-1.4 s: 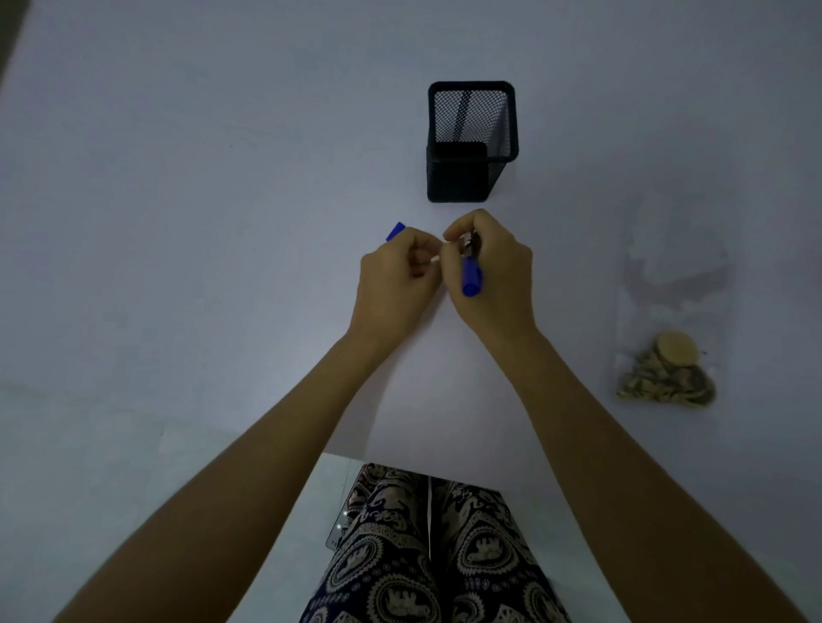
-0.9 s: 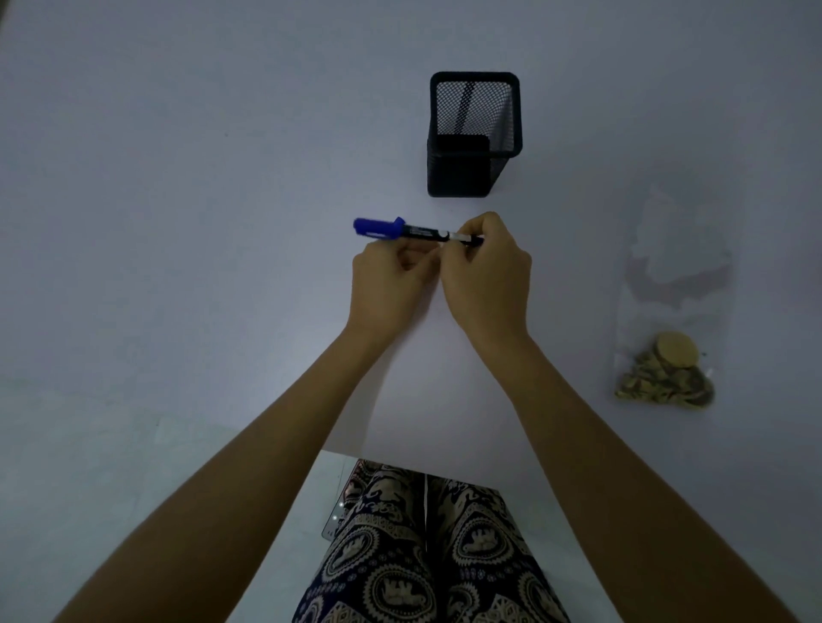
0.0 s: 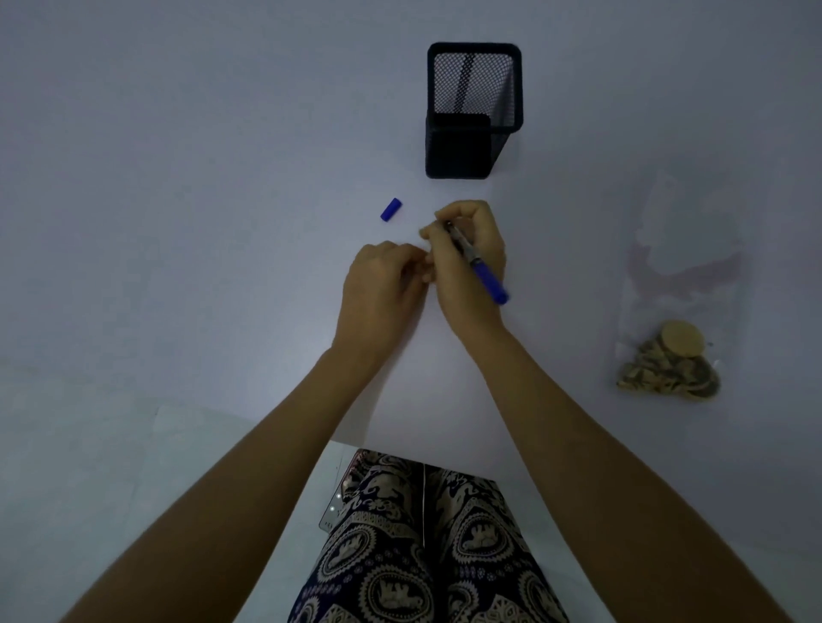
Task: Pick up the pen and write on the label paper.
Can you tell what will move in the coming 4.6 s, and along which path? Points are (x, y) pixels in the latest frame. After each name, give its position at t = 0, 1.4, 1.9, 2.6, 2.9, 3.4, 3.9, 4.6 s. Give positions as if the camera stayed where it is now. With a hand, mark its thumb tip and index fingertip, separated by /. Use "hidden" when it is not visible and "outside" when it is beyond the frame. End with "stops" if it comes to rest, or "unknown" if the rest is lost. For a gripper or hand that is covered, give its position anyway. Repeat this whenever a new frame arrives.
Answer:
blue and black marker pen: (473, 259) (475, 244) (480, 243) (475, 247) (476, 245) (475, 247) (475, 249) (485, 244)
left hand: (420, 262)/(424, 263) (424, 292)/(425, 274) stops
right hand: (437, 226)/(439, 221) (435, 239)/(443, 250) (440, 233)/(448, 248) (441, 238)/(447, 251) (443, 235)/(448, 248) (446, 233)/(450, 247) (455, 234)/(453, 247) (445, 231)/(451, 248)

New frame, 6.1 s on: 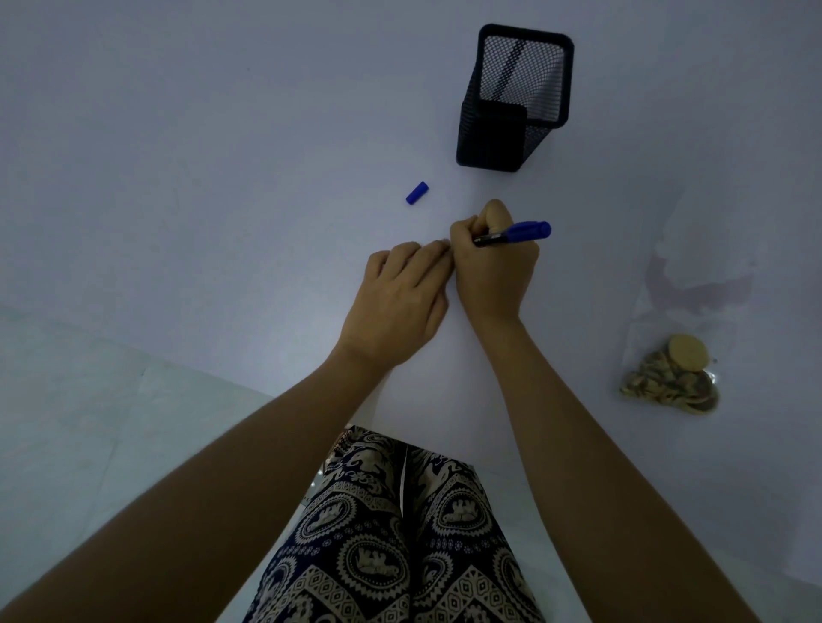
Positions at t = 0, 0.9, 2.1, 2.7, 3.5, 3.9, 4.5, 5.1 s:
blue and black marker pen: (505, 235) (508, 233) (558, 164) (568, 107) hidden hidden hidden (511, 21)
small blue pen cap: (416, 193) (416, 193) (416, 193) (429, 123) hidden hidden hidden outside
left hand: (438, 282)/(446, 252) (440, 282)/(448, 248) (433, 249)/(441, 225) (427, 117)/(424, 122) unknown
right hand: (468, 226)/(469, 240) (481, 221)/(481, 234) (504, 169)/(519, 184) (467, 71)/(484, 66) unknown

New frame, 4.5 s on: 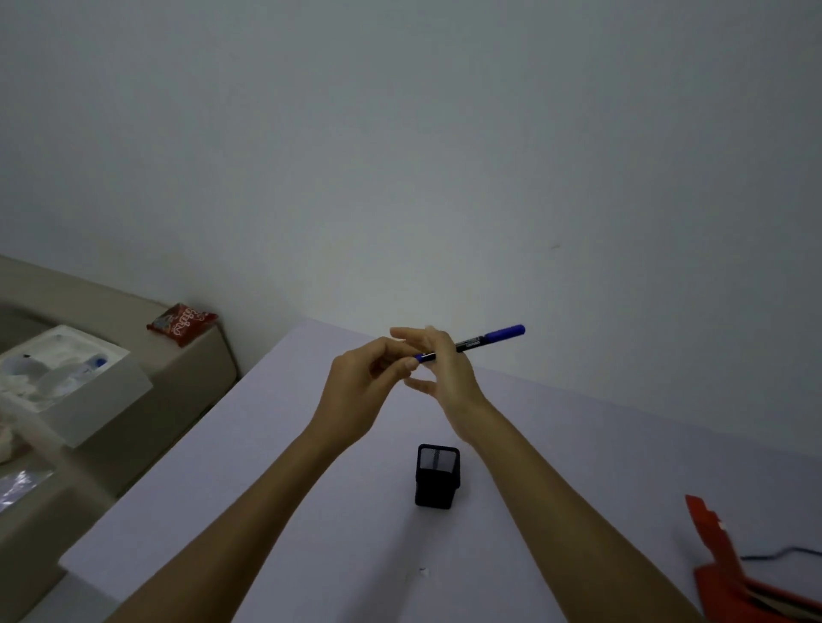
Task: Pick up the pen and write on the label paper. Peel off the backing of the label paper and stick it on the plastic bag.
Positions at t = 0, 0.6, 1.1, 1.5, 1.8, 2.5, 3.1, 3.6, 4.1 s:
blue and black marker pen: (474, 343) (429, 454) (435, 461) stops
small blue pen cap: (423, 358) (415, 447) stops
small white label sticker: (421, 572) (421, 572) (421, 572) (421, 572) (422, 568) (411, 533) (417, 366) (465, 328) (493, 345)
left hand: (412, 358)/(422, 350) (408, 435)/(409, 438) (427, 453)/(420, 437) (421, 531)/(420, 516) (417, 581)/(413, 556) (407, 531)/(406, 534) (410, 367)/(419, 363) (461, 331)/(466, 329) (478, 349)/(491, 347)
right hand: (426, 328)/(393, 334) (464, 444)/(460, 448) (448, 473)/(448, 471) (434, 529)/(434, 518) (422, 571)/(424, 558) (417, 537)/(415, 536) (424, 368)/(411, 370) (466, 333)/(460, 336) (484, 363)/(484, 355)

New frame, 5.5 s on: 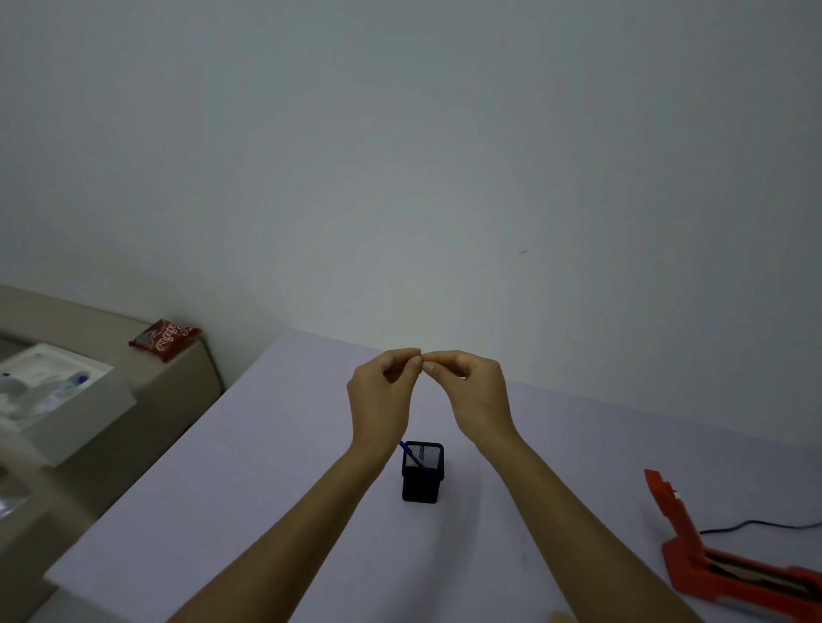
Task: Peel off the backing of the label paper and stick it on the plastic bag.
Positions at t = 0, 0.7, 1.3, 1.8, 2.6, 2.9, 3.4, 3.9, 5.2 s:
small white label sticker: hidden hidden hidden (386, 400) (353, 460) (360, 434) (371, 425) (456, 446) (565, 541)
white label backing strip: hidden hidden hidden (414, 426) (397, 556) stops
left hand: (414, 355)/(417, 347) (429, 366)/(428, 354) (418, 370)/(420, 360) (386, 395)/(379, 369) (354, 454)/(342, 428) (366, 440)/(353, 401) (366, 436)/(362, 402) (442, 437)/(442, 447) (550, 533)/(550, 534)
right hand: (429, 362)/(420, 356) (432, 364)/(425, 365) (425, 370)/(411, 378) (423, 430)/(413, 435) (409, 549)/(414, 541) (374, 442)/(368, 443) (382, 427)/(379, 429) (469, 453)/(464, 451) (574, 546)/(576, 552)

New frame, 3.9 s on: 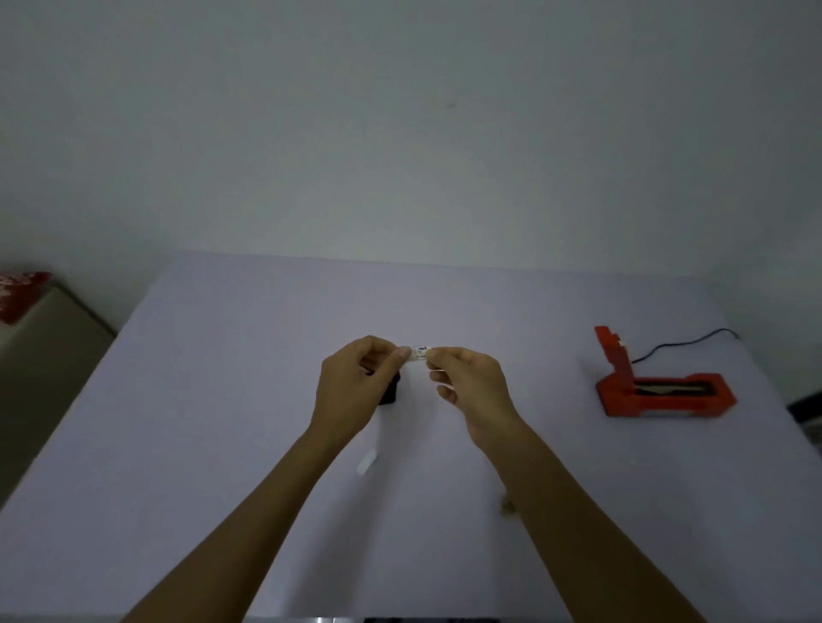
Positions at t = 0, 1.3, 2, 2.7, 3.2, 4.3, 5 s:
small white label sticker: (419, 352) (522, 411) (515, 430) stops
left hand: (400, 345)/(401, 355) (511, 403)/(510, 403) (506, 421)/(500, 425) (497, 438)/(497, 423) (494, 451)/(495, 436) (494, 467)/(495, 435) (500, 458)/(499, 432)
right hand: (432, 354)/(426, 353) (533, 408)/(535, 413) (529, 428)/(532, 435) (524, 428)/(533, 433) (525, 453)/(519, 430) stops

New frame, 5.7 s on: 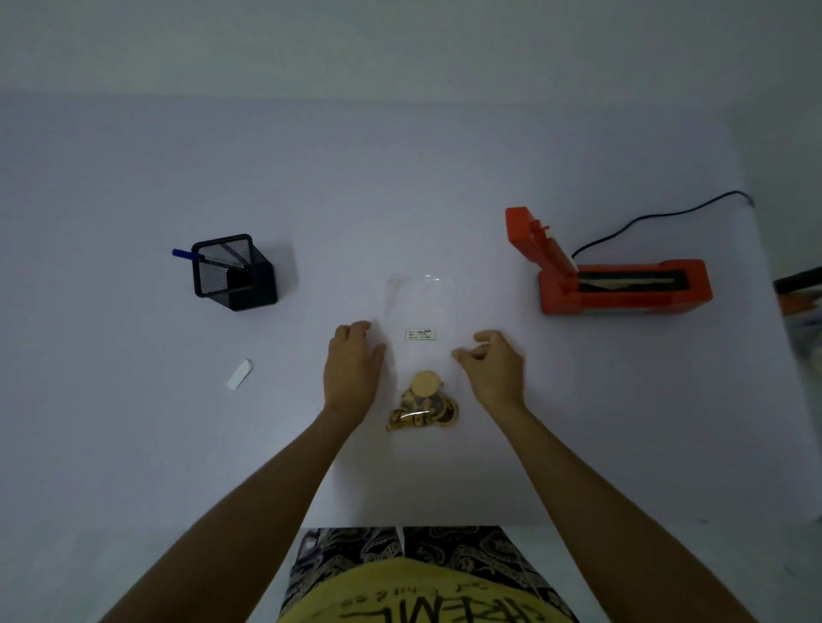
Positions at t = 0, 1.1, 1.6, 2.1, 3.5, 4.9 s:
small white label sticker: (420, 335) (398, 305) (381, 198) stops
clear plastic bag of wooden slices: (423, 360) (401, 328) (381, 219) stops
red heat sealer: (624, 286) (624, 286) (624, 286) (624, 286) (621, 286) (598, 186)
left hand: (379, 344)/(366, 325) (361, 333)/(367, 333) (349, 211)/(348, 218) (350, 213)/(331, 215) (598, 306)/(554, 269) (564, 194)/(534, 168)
right hand: (455, 350)/(475, 339) (426, 336)/(426, 332) (401, 219)/(412, 219) (399, 218)/(419, 224) (679, 316)/(701, 272) (647, 208)/(683, 161)

